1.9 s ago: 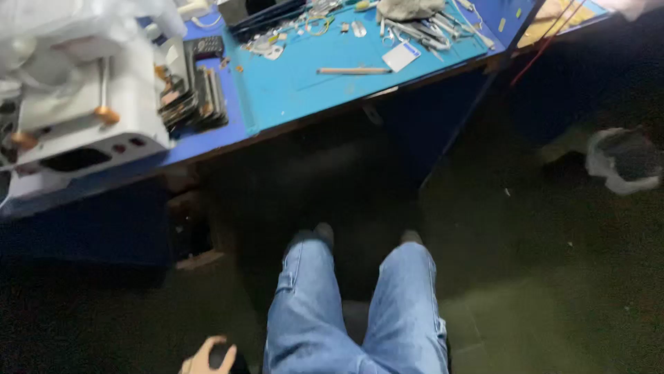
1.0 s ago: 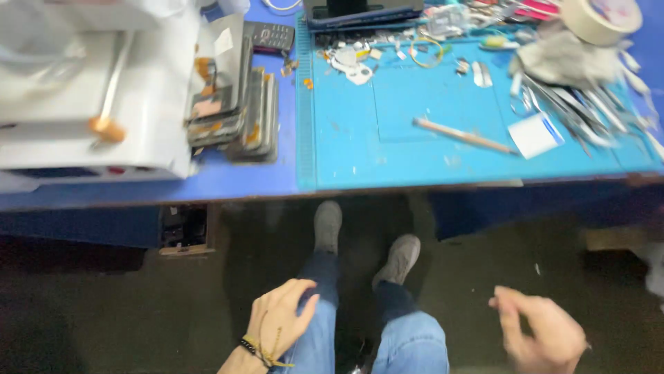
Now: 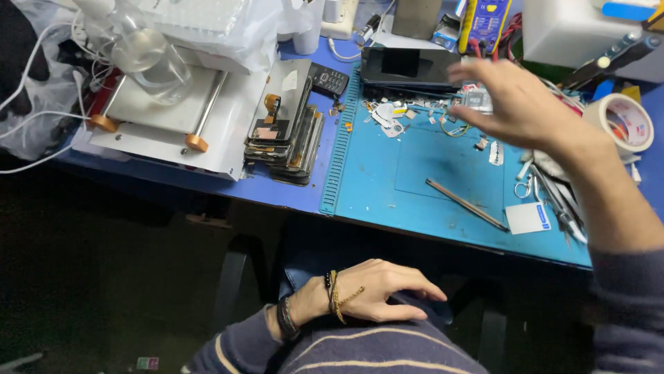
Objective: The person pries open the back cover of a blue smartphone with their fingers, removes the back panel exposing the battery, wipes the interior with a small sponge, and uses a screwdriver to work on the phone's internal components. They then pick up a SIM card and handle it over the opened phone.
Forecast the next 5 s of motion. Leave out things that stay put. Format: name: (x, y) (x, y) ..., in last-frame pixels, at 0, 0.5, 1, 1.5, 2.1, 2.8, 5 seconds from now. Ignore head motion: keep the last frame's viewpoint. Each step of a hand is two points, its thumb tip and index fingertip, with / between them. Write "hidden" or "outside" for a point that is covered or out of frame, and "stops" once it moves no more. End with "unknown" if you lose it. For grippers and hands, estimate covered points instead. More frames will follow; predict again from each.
blue smartphone: (409, 65) (409, 75) (434, 55) (440, 175) (332, 169) (358, 181) (390, 184)
thin wooden pencil: (467, 205) (467, 205) (467, 205) (467, 205) (467, 205) (564, 143) (594, 157)
dirty gray cloth: (555, 166) (555, 166) (555, 166) (555, 166) (555, 166) (555, 166) (635, 221)
left hand: (417, 318)/(435, 300) (383, 267)/(394, 254) (388, 256)/(399, 229) (438, 177)/(432, 143) (321, 148)/(356, 148) (344, 160)/(384, 161) (383, 159)/(418, 168)
right hand: (453, 117)/(456, 73) (415, 101)/(410, 54) (442, 97)/(448, 54) (444, 184)/(426, 160) (470, 260)/(460, 223) (563, 142)/(570, 139) (616, 230)/(628, 207)

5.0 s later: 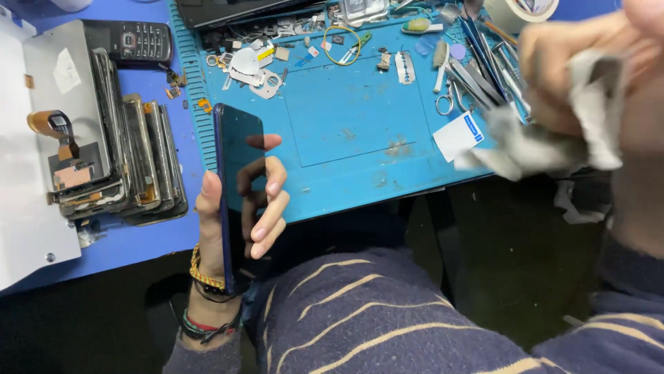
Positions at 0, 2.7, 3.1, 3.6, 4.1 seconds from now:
blue smartphone: (240, 195) (135, 243) (128, 261) (50, 276) (44, 297)
dirty gray cloth: (560, 125) (303, 33) (238, 111) (231, 131) (391, 186)
left hand: (200, 171)/(277, 139) (102, 329)/(165, 200) (100, 312)/(160, 184) outside/(84, 159) outside/(75, 187)
right hand: (537, 135)/(546, 97) (233, 45)/outside (294, 161)/(258, 122) (276, 138)/(209, 127) (398, 201)/(385, 212)

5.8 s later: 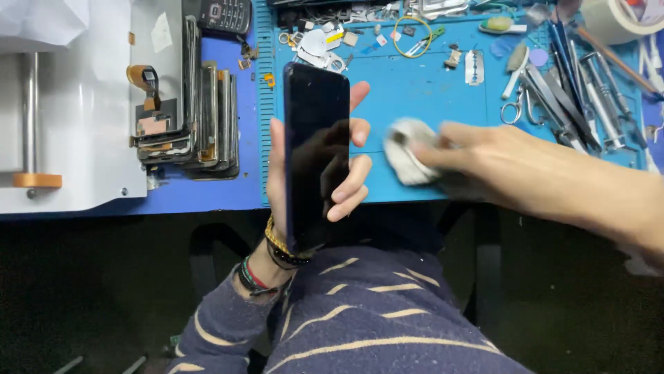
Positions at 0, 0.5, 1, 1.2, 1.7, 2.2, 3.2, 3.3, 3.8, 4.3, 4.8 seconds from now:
blue smartphone: (316, 156) (326, 154) (340, 143) (327, 145) (293, 126) (336, 134) (340, 129) (342, 130) (334, 138) (346, 144) (347, 143)
dirty gray cloth: (415, 152) (509, 111) (573, 83) (548, 51) (557, 44) stops
SIM ejector pin: hidden hidden hidden hidden hidden hidden (409, 100) (409, 100) (403, 96) (376, 84) (380, 82)
left hand: (261, 119)/(351, 88) (283, 123)/(338, 92) (340, 131)/(314, 79) (323, 129)/(309, 88) (271, 98)/(286, 84) (336, 96)/(320, 64) (340, 96)/(327, 61) (343, 97)/(328, 60) (330, 99)/(332, 72) (342, 105)/(345, 80) (344, 104)/(350, 78)

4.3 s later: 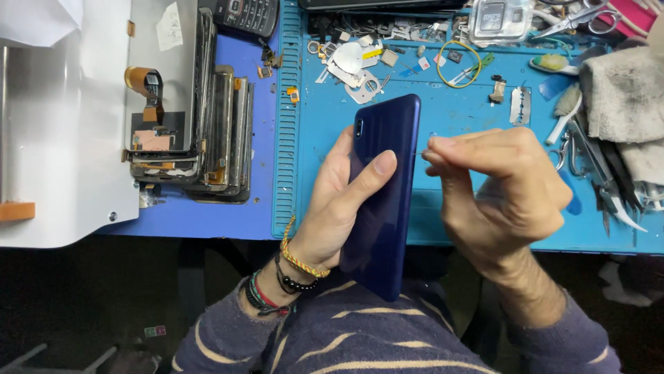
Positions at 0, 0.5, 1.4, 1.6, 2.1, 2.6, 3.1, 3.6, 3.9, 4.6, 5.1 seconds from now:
blue smartphone: (382, 195) (385, 196) (384, 196) (385, 196) (383, 192) (375, 195) (353, 188) (403, 178) (437, 178) (445, 191) (468, 194)
SIM ejector pin: (433, 138) (436, 134) (437, 131) (437, 130) (422, 141) (487, 109) (422, 49) hidden hidden hidden hidden
left hand: (387, 155)/(392, 119) (391, 156)/(398, 118) (393, 154)/(397, 114) (393, 153)/(397, 114) (391, 152)/(395, 120) (382, 157)/(387, 103) (349, 158)/(355, 94) (423, 170)/(378, 70) (454, 165)/(427, 96) (417, 131)/(401, 133) (397, 139)/(383, 138)
right hand: (437, 136)/(449, 140) (440, 136)/(457, 142) (439, 124)/(452, 132) (440, 125)/(451, 132) (442, 128)/(437, 134) (498, 110)/(509, 102) (431, 56)/(435, 37) (432, 198)/(430, 144) (433, 197)/(436, 129) (456, 187)/(482, 135) (479, 182)/(483, 143)

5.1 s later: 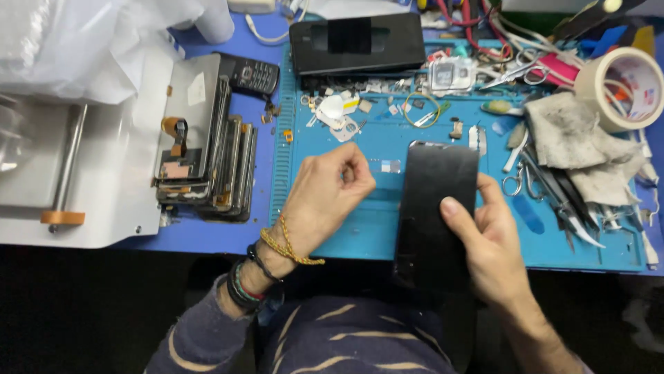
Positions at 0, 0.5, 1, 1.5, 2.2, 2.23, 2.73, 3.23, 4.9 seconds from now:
blue smartphone: (437, 218) (461, 211) (457, 205) (446, 201) (445, 169) (445, 169) (423, 224) (430, 222) (432, 212)
dirty gray cloth: (581, 143) (581, 143) (581, 143) (581, 143) (581, 143) (581, 143) (581, 143) (581, 143) (624, 143)
blue SIM tray: (386, 166) (328, 161) (345, 179) stops
left hand: (370, 175)/(361, 175) (311, 157)/(302, 159) (333, 154)/(334, 146) (378, 211)/(372, 190) (370, 217)/(386, 191) (369, 219)/(386, 192) (362, 227)/(370, 210) (391, 214)/(385, 194) (370, 196)/(383, 194)
right hand: (442, 207)/(444, 176) (468, 203)/(480, 172) (464, 202)/(478, 170) (455, 203)/(470, 172) (453, 199)/(452, 124) (454, 200)/(452, 124) (464, 229)/(458, 208) (484, 227)/(481, 203) outside

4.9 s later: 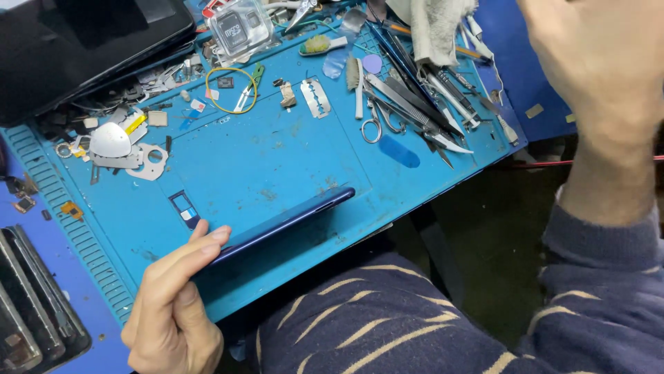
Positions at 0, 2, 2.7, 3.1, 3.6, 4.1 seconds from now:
blue smartphone: (278, 225) (252, 248) (239, 234) (232, 237) (232, 245) (234, 248)
dirty gray cloth: (441, 26) (343, 109) stops
thin metal pry tool: hidden hidden (329, 185) (344, 186) (350, 192) (364, 183)
left hand: (180, 265)/(203, 241) (207, 280)/(207, 260) (235, 245)/(201, 240) (239, 246)/(203, 237) (244, 249)/(206, 242) (244, 255)/(210, 253)

